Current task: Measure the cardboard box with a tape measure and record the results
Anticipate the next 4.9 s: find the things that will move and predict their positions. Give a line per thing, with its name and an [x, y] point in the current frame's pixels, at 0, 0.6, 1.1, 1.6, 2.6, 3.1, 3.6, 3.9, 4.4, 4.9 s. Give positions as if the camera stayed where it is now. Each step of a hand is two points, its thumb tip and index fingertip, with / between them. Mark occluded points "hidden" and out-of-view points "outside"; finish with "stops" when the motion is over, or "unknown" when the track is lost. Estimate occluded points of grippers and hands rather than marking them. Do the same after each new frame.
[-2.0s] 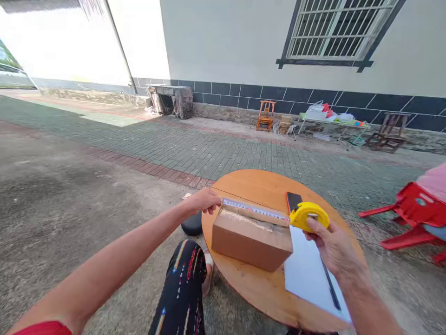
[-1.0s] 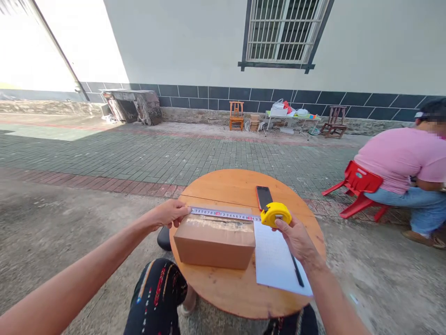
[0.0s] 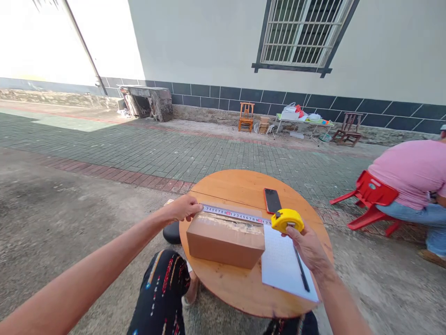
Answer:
yellow tape measure: [287, 221] [288, 222] [245, 276] [216, 291] [264, 280] [280, 285] [293, 289] [288, 277] [262, 291] [243, 273]
brown cardboard box: [226, 240] [226, 240] [226, 240] [226, 240] [221, 235] [228, 224] [229, 217] stops
left hand: [205, 209]/[196, 212] [204, 205]/[193, 209] [236, 200]/[229, 202] [238, 208]/[232, 210] [236, 199]/[232, 207] [238, 196]/[235, 195] [237, 191]/[234, 189] [238, 194]/[235, 204] [246, 261]/[235, 272] [228, 187]/[216, 190]
right hand: [285, 225]/[284, 216] [286, 227]/[286, 217] [233, 277]/[247, 251] [193, 298]/[223, 260] [244, 281]/[270, 254] unknown

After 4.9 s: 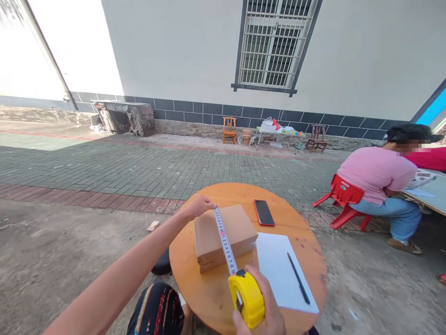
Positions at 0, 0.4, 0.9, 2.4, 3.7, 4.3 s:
yellow tape measure: [247, 298] [247, 283] [255, 292] [274, 241] [278, 262] [225, 234]
brown cardboard box: [225, 236] [225, 236] [225, 236] [225, 234] [223, 251] [219, 251]
left hand: [222, 204]/[209, 208] [223, 207]/[219, 207] [223, 208]/[220, 208] [199, 237]/[190, 229] [198, 268]/[190, 254] [198, 269]/[191, 256]
right hand: [243, 306]/[250, 271] [241, 284]/[252, 260] [245, 293]/[254, 266] [272, 244]/[276, 229] [284, 260]/[279, 248] [220, 252]/[215, 227]

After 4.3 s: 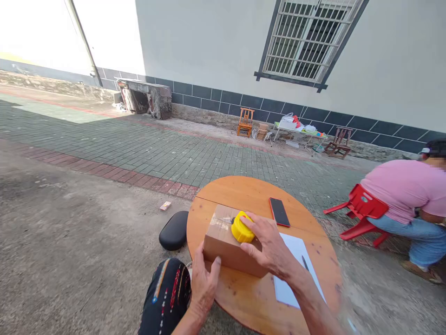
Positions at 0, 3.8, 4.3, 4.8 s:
yellow tape measure: [242, 227] [237, 209] stops
brown cardboard box: [233, 242] [229, 222] stops
black pen: [305, 264] outside [346, 323] outside
right hand: [242, 245]/[238, 219] outside [336, 317]/[324, 299] [372, 319]/[348, 309]

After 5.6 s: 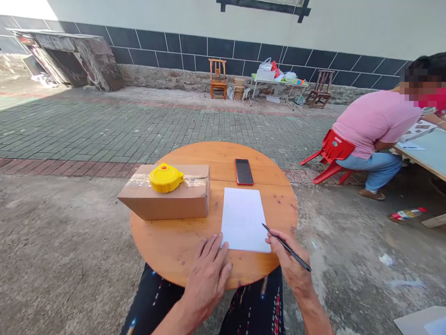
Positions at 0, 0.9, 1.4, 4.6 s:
black pen: [286, 248] [250, 219] [248, 214] [248, 214]
left hand: [227, 263]/[229, 245] [233, 273]/[235, 246] [232, 270]/[231, 244] [119, 207]/[129, 194]
right hand: [273, 239]/[269, 233] [263, 217]/[248, 208] [260, 305]/[262, 288] unknown

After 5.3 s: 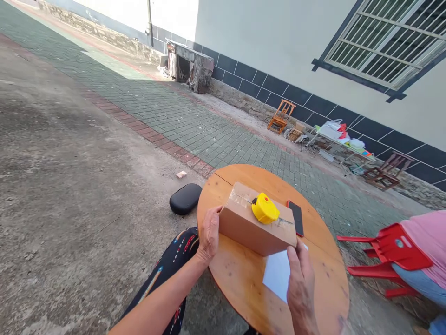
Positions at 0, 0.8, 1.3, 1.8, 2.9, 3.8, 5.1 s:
yellow tape measure: [265, 209] [291, 224] outside [320, 330] [327, 244] [322, 226] [328, 234]
left hand: [215, 212]/[223, 208] [216, 212]/[224, 208] [214, 218]/[214, 207] [240, 237]/[235, 223] [239, 187]/[232, 189] [241, 185]/[235, 188] [241, 191]/[234, 192]
right hand: [292, 245]/[293, 234] [300, 223]/[285, 207] [343, 331]/[297, 302] outside/[317, 312] [323, 243]/[312, 234] [320, 221]/[313, 218] [325, 229]/[316, 225]

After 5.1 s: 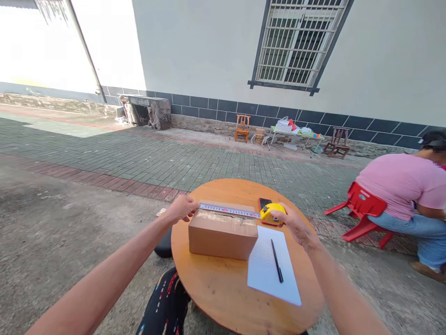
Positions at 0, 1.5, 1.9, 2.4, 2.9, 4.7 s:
yellow tape measure: [273, 214] [241, 209] [245, 205] [249, 247] [253, 300] [233, 279]
brown cardboard box: [223, 233] [233, 235] [233, 233] stops
left hand: [202, 207]/[195, 210] [212, 233]/[218, 231] [211, 232]/[217, 231] [232, 244]/[229, 252] [229, 202]/[219, 209] [238, 205]/[230, 210]
right hand: [271, 211]/[269, 210] [234, 210]/[239, 207] [242, 201]/[244, 201] [246, 256]/[245, 236] [245, 301]/[254, 266] unknown

